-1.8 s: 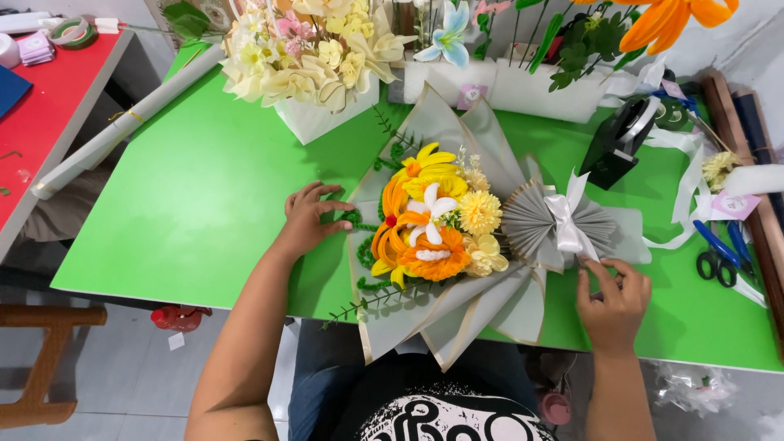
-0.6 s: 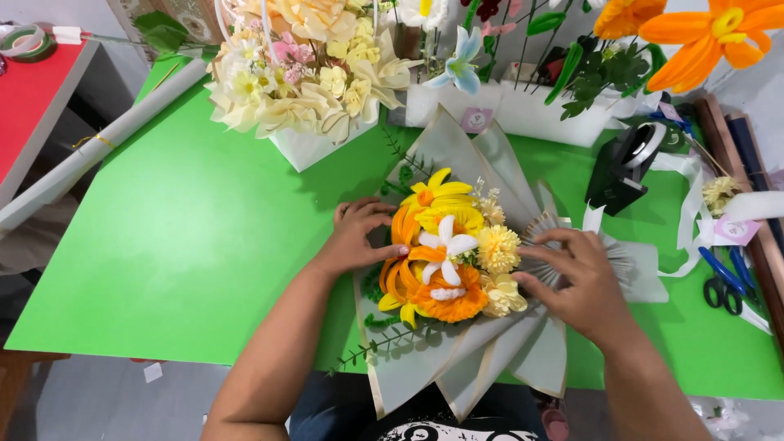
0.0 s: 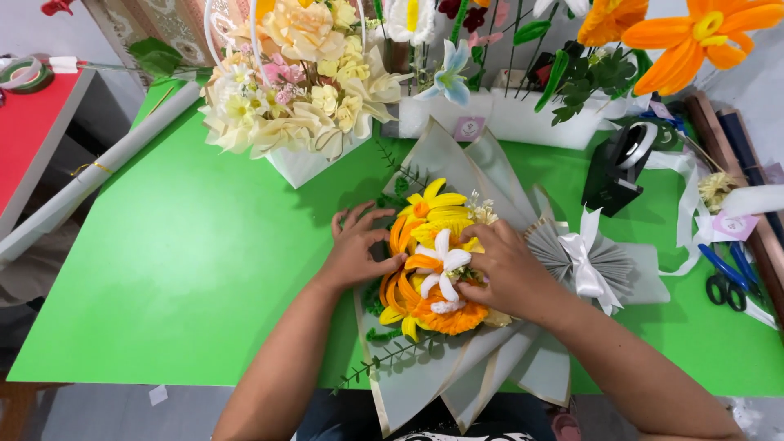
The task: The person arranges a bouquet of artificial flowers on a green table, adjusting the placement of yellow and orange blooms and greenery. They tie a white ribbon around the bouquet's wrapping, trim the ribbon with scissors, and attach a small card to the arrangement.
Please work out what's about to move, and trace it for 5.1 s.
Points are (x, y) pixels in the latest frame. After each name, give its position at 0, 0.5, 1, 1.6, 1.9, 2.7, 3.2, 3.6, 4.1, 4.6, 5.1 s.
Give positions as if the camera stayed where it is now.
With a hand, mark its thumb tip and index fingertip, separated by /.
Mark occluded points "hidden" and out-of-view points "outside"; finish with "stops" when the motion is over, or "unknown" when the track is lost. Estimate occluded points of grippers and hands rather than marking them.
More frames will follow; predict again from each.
blue and white artificial lily: (447, 74) (447, 74) (447, 74) (447, 74) (447, 74) (435, 69) (434, 73) (424, 112) (539, 271) (539, 368) (635, 283)
left hand: (408, 259)/(392, 247) (410, 257)/(391, 226) (411, 251)/(410, 225) (367, 210)/(357, 193) (367, 209)/(360, 208) (371, 208)/(365, 203) (371, 209)/(366, 201) (374, 210)/(368, 202) (375, 223)/(373, 216) (534, 330)/(544, 287) (577, 359)/(584, 278)
right hand: (461, 283)/(480, 278) (465, 280)/(471, 251) (461, 296)/(473, 268) (538, 176)/(542, 168) (467, 130)/(468, 124) (418, 91)/(435, 96) (425, 84)/(434, 98) (435, 82)/(442, 73) (568, 183)/(582, 184) (570, 293)/(584, 290) (591, 286)/(586, 282)

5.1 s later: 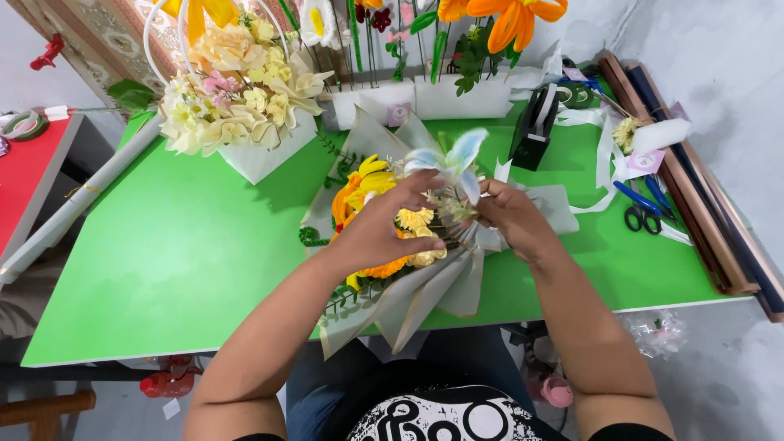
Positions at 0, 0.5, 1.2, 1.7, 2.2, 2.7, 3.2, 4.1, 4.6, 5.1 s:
blue and white artificial lily: (448, 164) (407, 201) (410, 232) (416, 241) (401, 227) (409, 225) (408, 218) (419, 215) (417, 219) (425, 218)
left hand: (441, 245)/(435, 179) (416, 208)/(422, 196) (405, 228)/(398, 239) (410, 226)/(402, 236) (405, 227)/(398, 234) (405, 229)/(397, 234) (414, 225)/(405, 227) (416, 222)/(411, 223) (408, 226)/(403, 233) (406, 226)/(404, 236)
right hand: (469, 200)/(467, 198) (453, 225)/(451, 213) (469, 212)/(468, 196) (468, 222)/(468, 207) (467, 221)/(469, 208) (466, 222)/(469, 209) (465, 222)/(468, 208) (464, 223)/(467, 211) (511, 225)/(505, 202) (509, 227)/(502, 210)

